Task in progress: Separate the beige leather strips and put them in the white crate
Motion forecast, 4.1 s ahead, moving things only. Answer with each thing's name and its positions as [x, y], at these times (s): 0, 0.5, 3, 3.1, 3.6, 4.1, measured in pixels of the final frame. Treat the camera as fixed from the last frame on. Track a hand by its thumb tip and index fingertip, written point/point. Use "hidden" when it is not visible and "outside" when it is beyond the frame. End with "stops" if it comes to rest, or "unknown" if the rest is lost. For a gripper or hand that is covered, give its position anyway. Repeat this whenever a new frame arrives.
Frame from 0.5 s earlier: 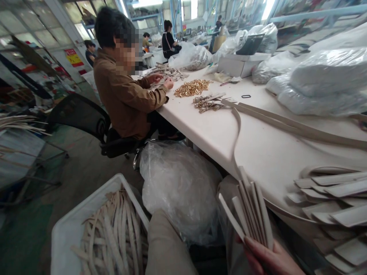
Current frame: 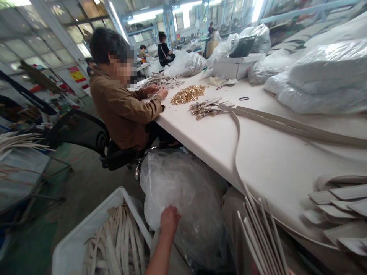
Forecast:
bundle of beige leather strips: [257, 250] [248, 248] hidden [208, 271] outside outside
left hand: [178, 216]/[178, 210] [166, 237]/[170, 235] [120, 272]/[118, 274] [141, 269]/outside outside outside

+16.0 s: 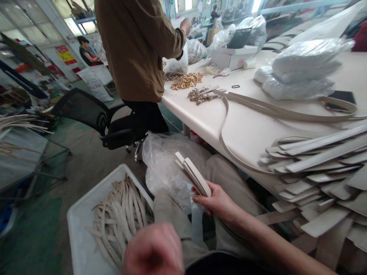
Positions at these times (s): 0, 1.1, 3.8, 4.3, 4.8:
bundle of beige leather strips: [196, 177] [206, 200] hidden hidden [192, 216]
narrow clear plastic sleeve: [197, 220] [76, 234] [139, 229] [137, 228] [149, 225]
left hand: [173, 237]/[169, 248] [114, 217]/[116, 214] [167, 231]/[169, 227] [163, 227]/[166, 220] [171, 223]/[174, 217]
right hand: [194, 198]/[192, 191] [204, 215]/[209, 224] unknown

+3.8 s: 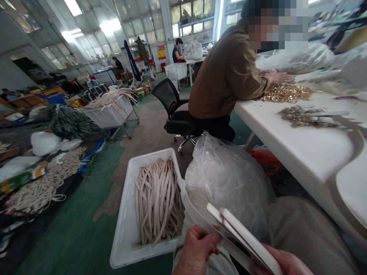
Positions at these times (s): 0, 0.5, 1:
narrow clear plastic sleeve: [192, 210] [192, 209] [203, 214]
left hand: [222, 233]/[219, 231] [221, 227]/[217, 222] [232, 231]/[228, 226]

